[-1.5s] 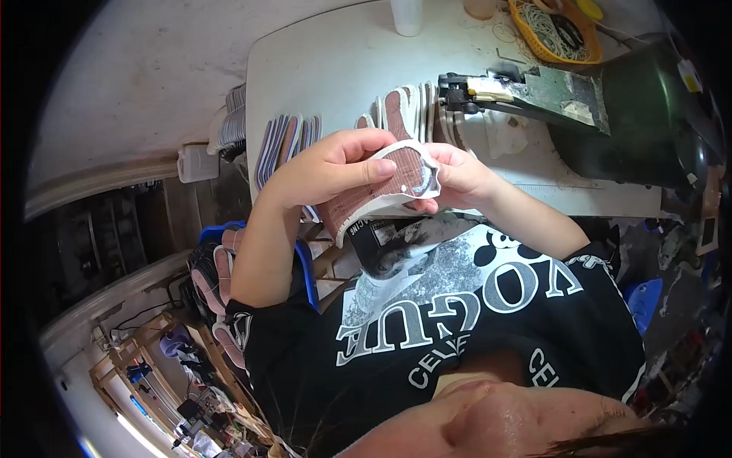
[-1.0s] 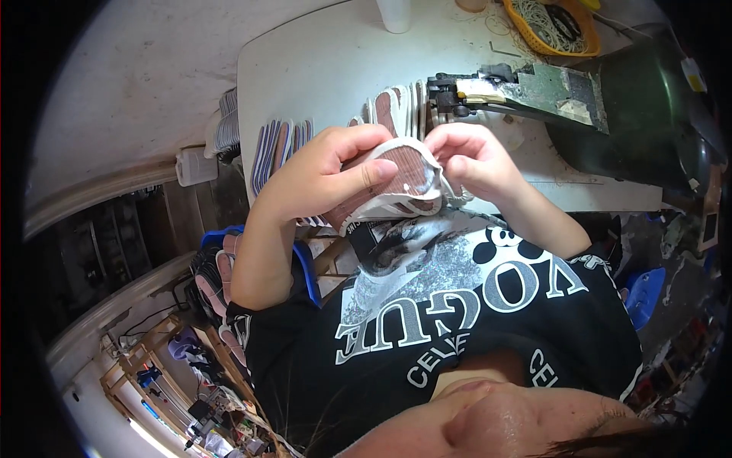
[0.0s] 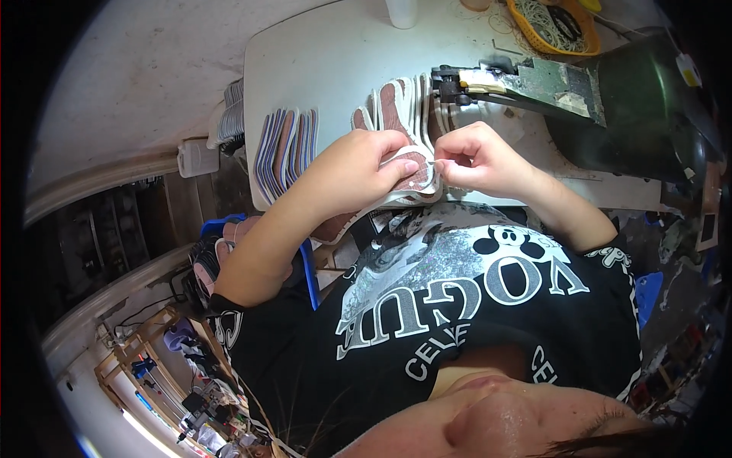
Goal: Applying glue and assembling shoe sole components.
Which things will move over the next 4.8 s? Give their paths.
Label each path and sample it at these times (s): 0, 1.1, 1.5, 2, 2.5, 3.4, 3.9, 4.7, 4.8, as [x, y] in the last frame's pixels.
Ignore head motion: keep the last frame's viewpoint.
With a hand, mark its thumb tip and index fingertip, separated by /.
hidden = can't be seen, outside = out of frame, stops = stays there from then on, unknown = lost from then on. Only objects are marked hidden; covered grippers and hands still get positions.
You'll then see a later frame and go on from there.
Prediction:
pink insole with white edge wrapping: [385, 188] [426, 190] [372, 167] [357, 166] [352, 145] [315, 114] [342, 89] [347, 93] [348, 94]
left hand: [412, 166]/[401, 161] [432, 182]/[427, 175] [395, 136]/[401, 150] [372, 125]/[386, 143] [348, 80]/[360, 83] [351, 124]/[316, 85] [376, 94]/[333, 58] [381, 101]/[340, 66] [381, 104]/[340, 67]
right hand: [438, 171]/[447, 173] [458, 185]/[433, 172] [416, 184]/[424, 160] [403, 170]/[413, 161] [381, 171]/[385, 151] [354, 98]/[345, 64] [365, 101]/[359, 85] [370, 92]/[366, 100] [368, 97]/[363, 102]

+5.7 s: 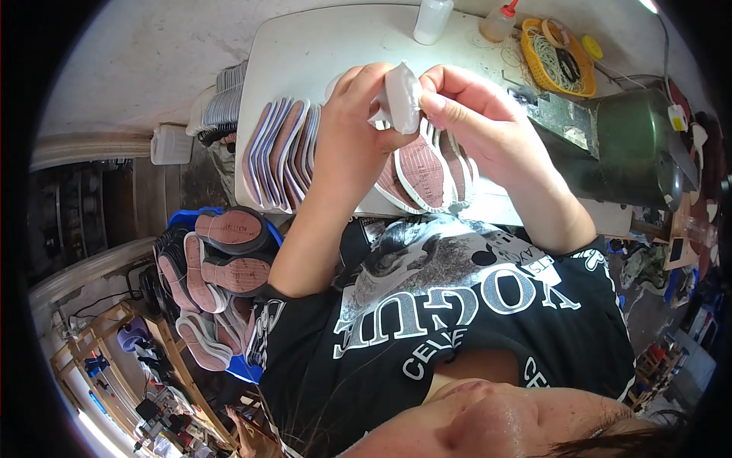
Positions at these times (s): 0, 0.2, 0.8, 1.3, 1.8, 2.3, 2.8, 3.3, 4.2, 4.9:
pink insole with white edge wrapping: [398, 97] [408, 114] [402, 124] [388, 119] [395, 121] [400, 136] [395, 117] [402, 106] [402, 116] [424, 114]
left hand: [410, 120]/[397, 66] [414, 134]/[417, 82] [401, 145]/[410, 144] [405, 130]/[412, 131] [416, 125]/[417, 134] [431, 155]/[427, 156] [414, 116]/[415, 127] [431, 132]/[407, 79] [436, 151]/[393, 81] [454, 152]/[412, 81]
right hand: [429, 103]/[418, 104] [453, 92]/[443, 59] [436, 125]/[423, 119] [427, 120]/[424, 111] [438, 98]/[428, 104] [458, 155]/[435, 128] [451, 145]/[447, 107] [472, 131]/[466, 125] [465, 116]/[437, 120] [481, 126]/[467, 114]

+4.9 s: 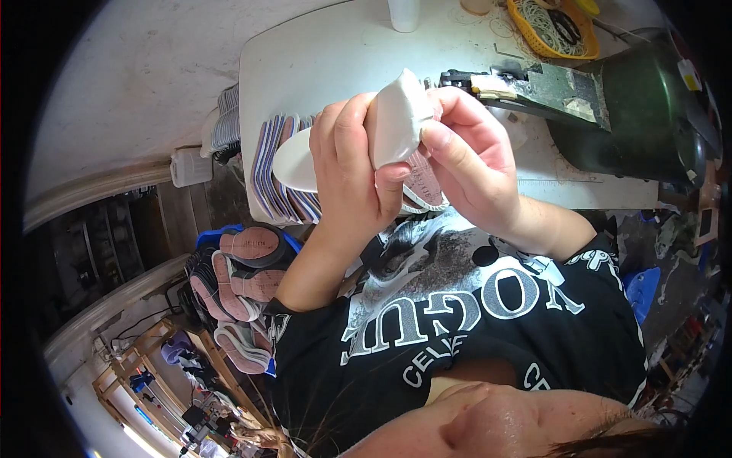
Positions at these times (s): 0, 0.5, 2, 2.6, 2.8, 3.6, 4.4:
pink insole with white edge wrapping: [387, 126] [384, 124] [339, 148] [353, 151] stops
left hand: [413, 167]/[367, 94] [363, 130]/[388, 124] [331, 92]/[328, 104] [445, 119]/[424, 81] [573, 207]/[552, 109] [636, 245]/[651, 193] [595, 224]/[591, 221]
right hand: [435, 135]/[419, 123] [426, 125]/[419, 135] [483, 144]/[474, 145] [551, 153]/[497, 133] [592, 202]/[515, 148] [600, 233]/[631, 184] [593, 234]/[597, 235]

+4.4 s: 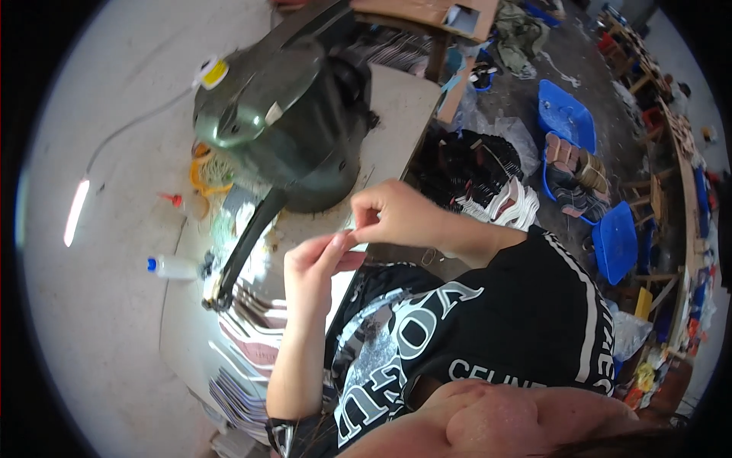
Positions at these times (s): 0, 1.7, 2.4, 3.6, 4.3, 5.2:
left hand: [341, 238]/[348, 232] [348, 254]/[333, 221] [338, 251]/[323, 243] [330, 257]/[313, 255] [300, 260]/[301, 248] [313, 233]/[318, 237]
right hand: [354, 239]/[363, 230] [369, 198]/[330, 195] [335, 240]/[333, 204] [321, 242]/[328, 224] [313, 242]/[319, 230] [336, 199]/[348, 218]

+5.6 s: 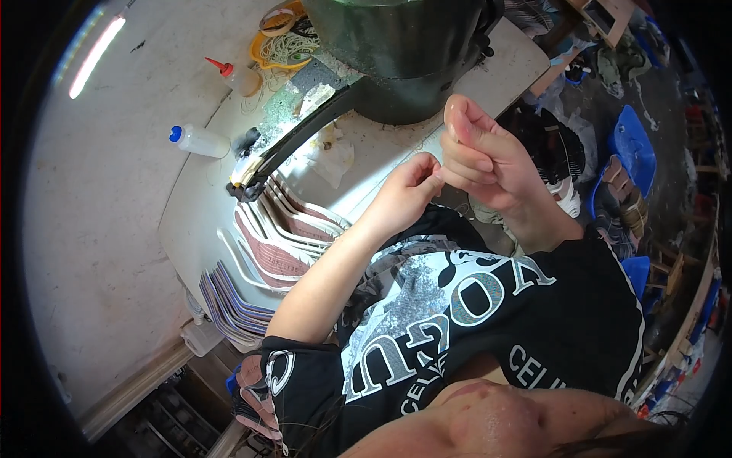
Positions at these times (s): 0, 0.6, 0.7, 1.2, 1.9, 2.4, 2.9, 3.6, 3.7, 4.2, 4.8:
pink insole with white edge wrapping: [241, 270] [241, 270] [241, 270] [241, 270] [241, 270] [241, 270] [241, 270] [245, 286] [243, 287] [174, 356] [146, 316]
left hand: [444, 174]/[442, 180] [427, 149]/[434, 132] [423, 151]/[434, 130] [387, 131]/[392, 135] [553, 215]/[545, 130] [500, 185]/[473, 136] [302, 251]/[301, 229] [234, 250]/[231, 260] [245, 253]/[246, 262] [187, 297]/[190, 311] [182, 233]/[194, 226]
right hand: [466, 117]/[466, 134] [456, 133]/[437, 143] [452, 140]/[433, 146] [502, 104]/[424, 124] [569, 110]/[509, 80] [511, 155]/[478, 156] [460, 201]/[451, 197] [421, 231]/[431, 225] [401, 233]/[416, 231] [262, 293]/[267, 286] [217, 299]/[209, 286]

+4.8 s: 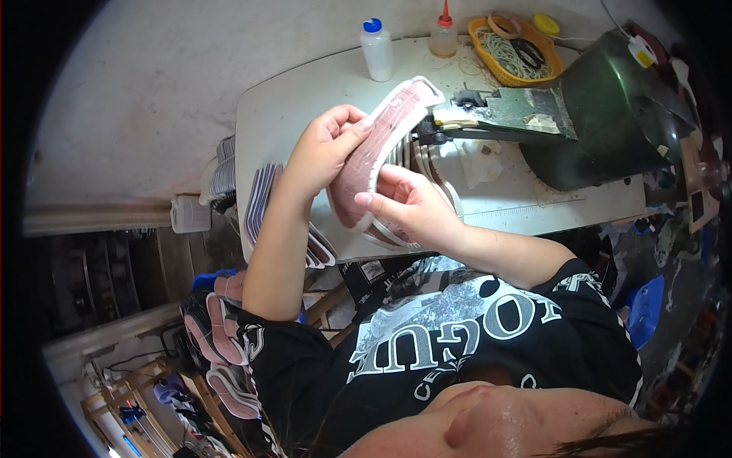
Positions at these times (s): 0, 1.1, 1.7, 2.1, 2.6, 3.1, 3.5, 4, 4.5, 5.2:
pink insole with white edge wrapping: [371, 152] [451, 72] [449, 73] [421, 90] [437, 134] [521, 122] [459, 144] [518, 114] [522, 119] [478, 142]
left hand: [368, 120]/[370, 124] [420, 114]/[410, 121] [419, 109]/[407, 120] [407, 111]/[395, 122] [384, 144]/[405, 158] [399, 153]/[399, 198] [395, 172]/[396, 215] [404, 174]/[410, 212] [396, 168]/[397, 214] [403, 173]/[412, 211]
right hand: [368, 192]/[353, 176] [424, 132]/[395, 135] [428, 120]/[397, 139] [418, 122]/[389, 146] [387, 160]/[384, 199] [444, 153]/[454, 137] [504, 126]/[498, 150] [456, 179]/[456, 163] [451, 160]/[439, 161] [446, 134]/[440, 143]

